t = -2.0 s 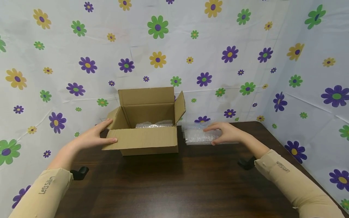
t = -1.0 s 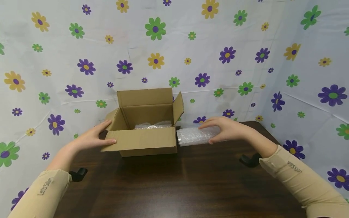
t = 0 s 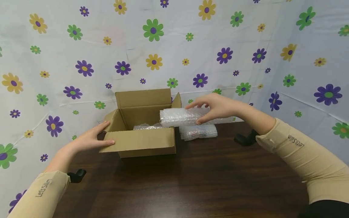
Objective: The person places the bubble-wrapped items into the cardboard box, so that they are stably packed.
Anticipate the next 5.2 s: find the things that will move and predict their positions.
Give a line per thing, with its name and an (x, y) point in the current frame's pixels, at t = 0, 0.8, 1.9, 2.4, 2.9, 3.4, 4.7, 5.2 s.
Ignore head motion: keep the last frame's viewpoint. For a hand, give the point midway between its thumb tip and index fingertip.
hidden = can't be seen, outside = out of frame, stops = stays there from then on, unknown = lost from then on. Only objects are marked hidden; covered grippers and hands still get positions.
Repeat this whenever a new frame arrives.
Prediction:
white bubble-wrapped bundle: (195, 116) (163, 102) (143, 107) (141, 111) (141, 115) (141, 121) hidden hidden
right hand: (191, 116) (159, 101) (137, 106) (135, 111) (135, 114) (135, 120) (146, 99) (176, 92)

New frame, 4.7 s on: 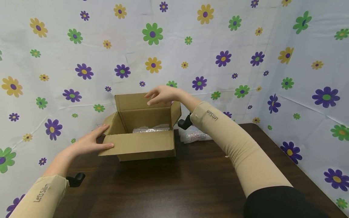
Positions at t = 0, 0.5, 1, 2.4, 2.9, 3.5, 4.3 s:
right hand: (145, 101) (176, 95) (191, 116) (196, 135) (196, 135) (197, 136) (199, 132)

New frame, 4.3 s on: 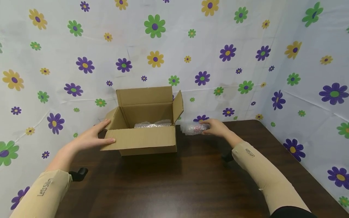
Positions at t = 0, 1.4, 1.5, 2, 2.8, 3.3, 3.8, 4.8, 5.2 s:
bubble-wrapped item with red label: (201, 128) (204, 123) (204, 124) (200, 122) (176, 105) (155, 100) (146, 101) (146, 114) (148, 115)
right hand: (201, 129) (208, 122) (207, 122) (201, 121) (176, 103) (154, 98) (143, 100) (143, 112) (145, 114)

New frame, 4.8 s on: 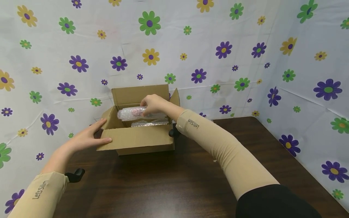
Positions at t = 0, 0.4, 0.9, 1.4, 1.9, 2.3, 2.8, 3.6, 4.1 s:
bubble-wrapped item with red label: (142, 113) (144, 114) (150, 123) stops
right hand: (140, 111) (142, 113) (144, 111) (142, 103) (165, 91) (189, 105) (198, 116) (196, 123) (195, 124)

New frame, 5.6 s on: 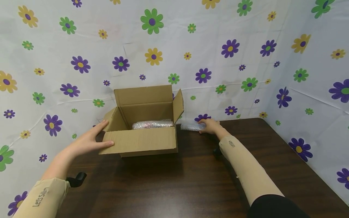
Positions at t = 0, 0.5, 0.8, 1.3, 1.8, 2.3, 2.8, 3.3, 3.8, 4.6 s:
flat bluish bubble-wrapped item: (198, 126) (200, 124) (203, 122) (213, 125) (214, 130) (213, 132) (210, 134) (202, 137) (191, 135) (163, 119)
right hand: (199, 128) (202, 125) (206, 124) (213, 126) (214, 130) (214, 132) (211, 134) (203, 137) (192, 136) (167, 118)

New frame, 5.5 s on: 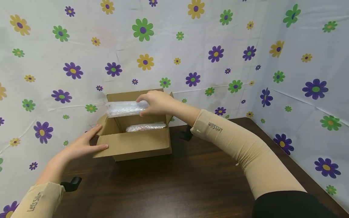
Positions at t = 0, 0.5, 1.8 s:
flat bluish bubble-wrapped item: (137, 108) (137, 115) (142, 127)
right hand: (136, 109) (134, 115) (138, 122)

